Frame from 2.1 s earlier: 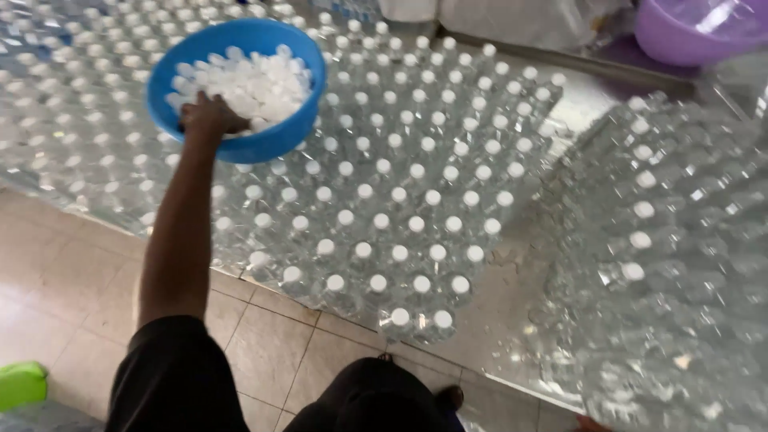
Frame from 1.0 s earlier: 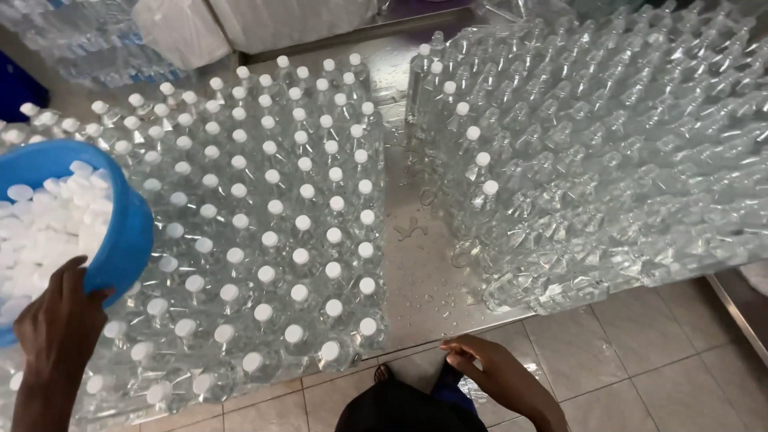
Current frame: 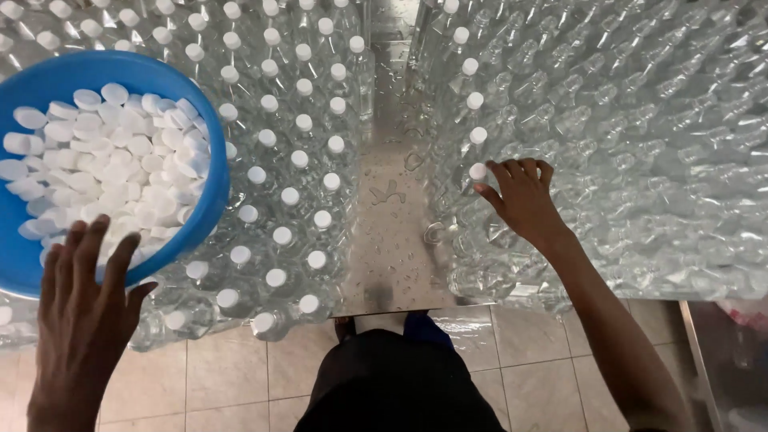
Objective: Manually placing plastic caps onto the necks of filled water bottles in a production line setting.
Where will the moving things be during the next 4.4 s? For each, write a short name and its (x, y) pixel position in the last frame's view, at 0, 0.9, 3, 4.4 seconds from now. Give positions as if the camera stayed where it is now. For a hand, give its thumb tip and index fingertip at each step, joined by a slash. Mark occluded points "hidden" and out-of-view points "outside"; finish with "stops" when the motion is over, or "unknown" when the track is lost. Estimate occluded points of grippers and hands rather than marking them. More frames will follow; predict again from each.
blue bowl of white caps: (102, 172) (114, 193) stops
clear bottle with white cap: (458, 202) (453, 223) (484, 272) (357, 295)
left hand: (152, 287)/(134, 246) (465, 257)/(443, 207) (479, 327)/(459, 246) (368, 305)/(378, 295)
right hand: (480, 191)/(488, 172) (476, 186)/(462, 162) (560, 180)/(561, 199) (368, 289)/(364, 267)

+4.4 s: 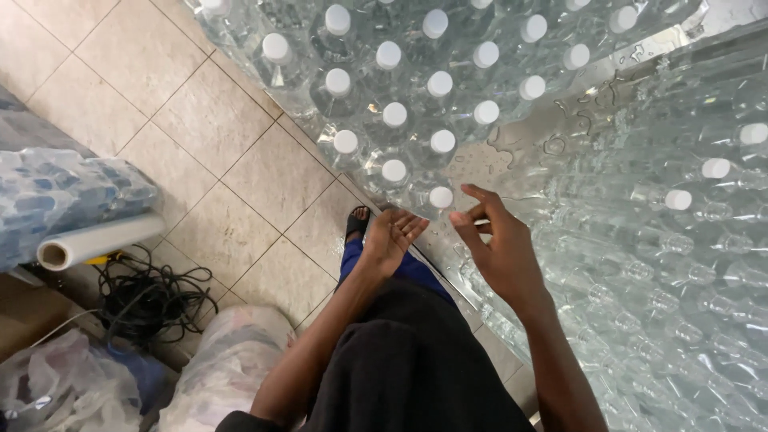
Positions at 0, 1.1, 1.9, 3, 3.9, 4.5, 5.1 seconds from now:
clear bottle with white cap: (618, 214) (618, 214) (567, 214) (542, 196) (568, 315) (545, 231) (463, 180)
left hand: (398, 211)/(411, 210) (388, 213)/(393, 199) (524, 226)/(529, 204) (593, 243)/(542, 190) (516, 336)/(565, 315) (525, 254)/(545, 205) (459, 210)/(448, 194)
right hand: (454, 214)/(463, 190) (417, 196)/(427, 175) (597, 194)/(620, 199) (646, 188)/(645, 158) (668, 364)/(687, 360) (622, 221)/(614, 216) (469, 170)/(479, 156)

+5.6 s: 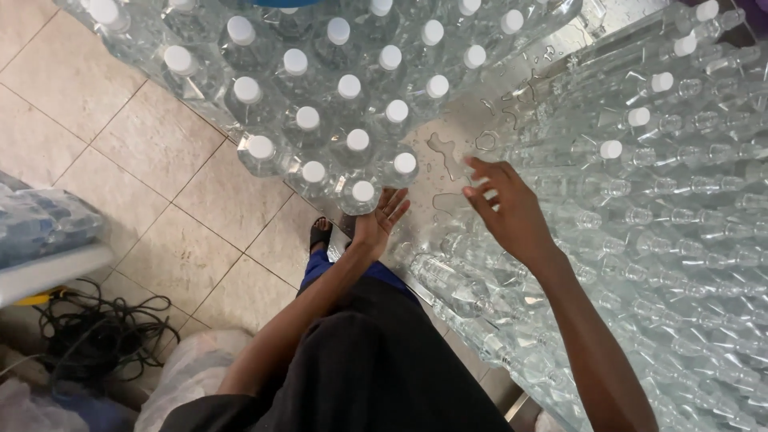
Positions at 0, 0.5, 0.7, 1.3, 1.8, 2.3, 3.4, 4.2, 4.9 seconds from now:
clear bottle with white cap: (558, 173) (558, 173) (558, 173) (558, 173) (558, 173) (520, 179) (542, 239) (519, 261) (540, 267)
left hand: (382, 194)/(389, 181) (385, 205)/(384, 189) (385, 205)/(385, 190) (384, 206)/(385, 190) (389, 210)/(390, 194) (458, 216)/(453, 190) (519, 268)/(530, 204) (504, 301)/(523, 227) (520, 309)/(530, 231)
right hand: (465, 188)/(468, 161) (391, 176)/(389, 151) (394, 175)/(392, 145) (389, 172)/(393, 147) (510, 145)/(515, 117) (546, 156)/(563, 155) (614, 218)/(641, 270) (602, 261)/(618, 292) (632, 244)/(595, 256)

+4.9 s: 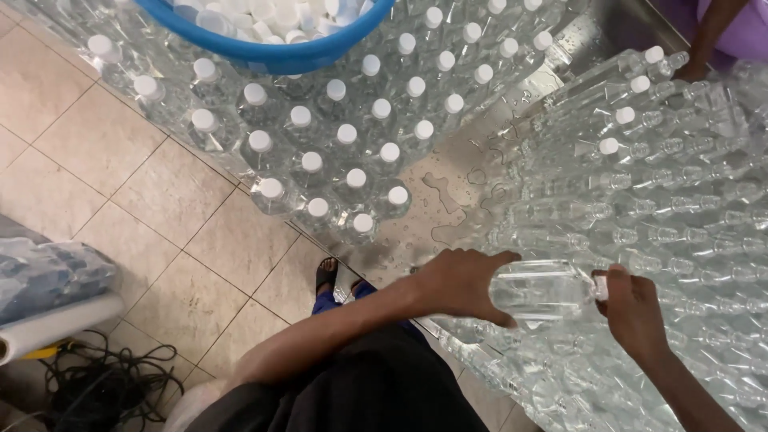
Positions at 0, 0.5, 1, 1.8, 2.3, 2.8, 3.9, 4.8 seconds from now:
clear bottle with white cap: (534, 290) (481, 237) (420, 189) (419, 182) stops
clear bottle with white cap: (562, 170) (562, 170) (562, 170) (568, 173) (539, 200) (482, 217) (506, 257) (482, 349)
left hand: (515, 328)/(521, 256) (475, 269)/(462, 210) (442, 240)/(422, 211) (435, 243)/(434, 227) (505, 242)/(493, 190) (497, 241)/(477, 222) (490, 290)/(489, 244) (430, 346)/(479, 351)
right hand: (617, 265)/(587, 280) (504, 229)/(510, 222) (417, 176)/(427, 168) (604, 145)/(621, 142) (565, 183)/(577, 178) (585, 174)/(587, 164) (567, 217)/(593, 262) (571, 408)/(590, 373)

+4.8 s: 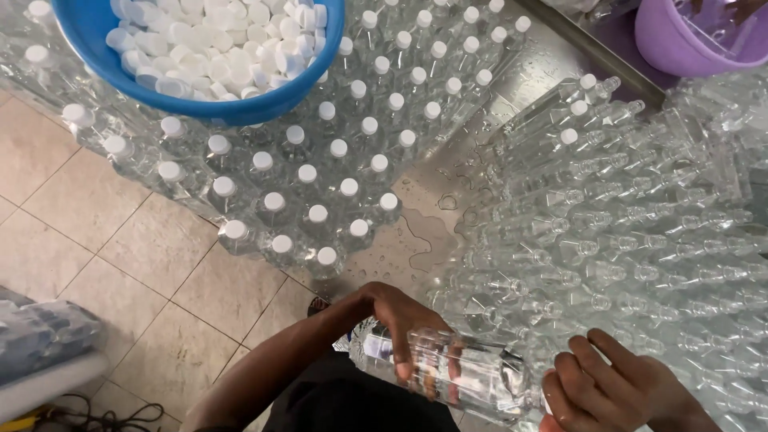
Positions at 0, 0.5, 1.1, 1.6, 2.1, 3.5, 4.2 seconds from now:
clear bottle with white cap: (456, 370) (475, 289) (431, 222) (415, 186) stops
clear bottle with white cap: (530, 164) (530, 164) (530, 164) (530, 164) (530, 164) (446, 247) (458, 266)
left hand: (404, 370)/(456, 373) (450, 318)/(464, 263) (416, 301)/(412, 257) (420, 322)/(420, 288) (428, 320)/(426, 294) (470, 248)/(457, 241) (472, 284)/(474, 257)
right hand: (540, 420)/(557, 382) (551, 261)/(570, 294) (434, 198)/(447, 196) (412, 168)/(421, 172) (417, 170)/(416, 170) (527, 182)/(522, 177) (516, 217)/(514, 219)

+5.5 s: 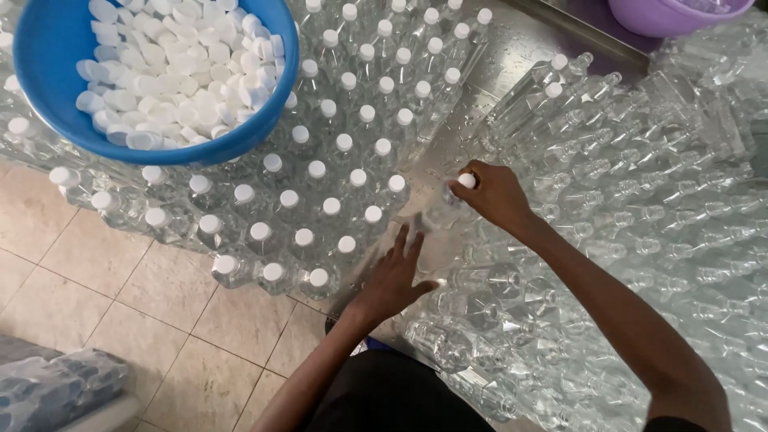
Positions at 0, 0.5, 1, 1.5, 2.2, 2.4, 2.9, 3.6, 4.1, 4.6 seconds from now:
clear bottle with white cap: (442, 210) (409, 175) stops
clear bottle with white cap: (518, 120) (518, 120) (521, 118) (485, 164) (433, 254) (435, 257) (437, 275) (439, 340) (466, 265) (448, 169)
left hand: (439, 287)/(421, 235) (436, 315)/(425, 275) (421, 322)/(413, 282) (447, 261)/(446, 238) (450, 248)/(442, 242) (453, 252)/(446, 245) (452, 286)/(458, 245) (423, 350)/(479, 344) (468, 298)/(468, 235) (440, 294)/(425, 237)
right hand: (454, 183)/(462, 177) (406, 160)/(416, 155) (544, 87)/(560, 82) (507, 151)/(518, 142) (492, 187)/(490, 181) (479, 196)/(473, 185) (487, 218)/(482, 213) (520, 331)/(525, 303) (517, 224)/(517, 229) (452, 143)/(464, 142)

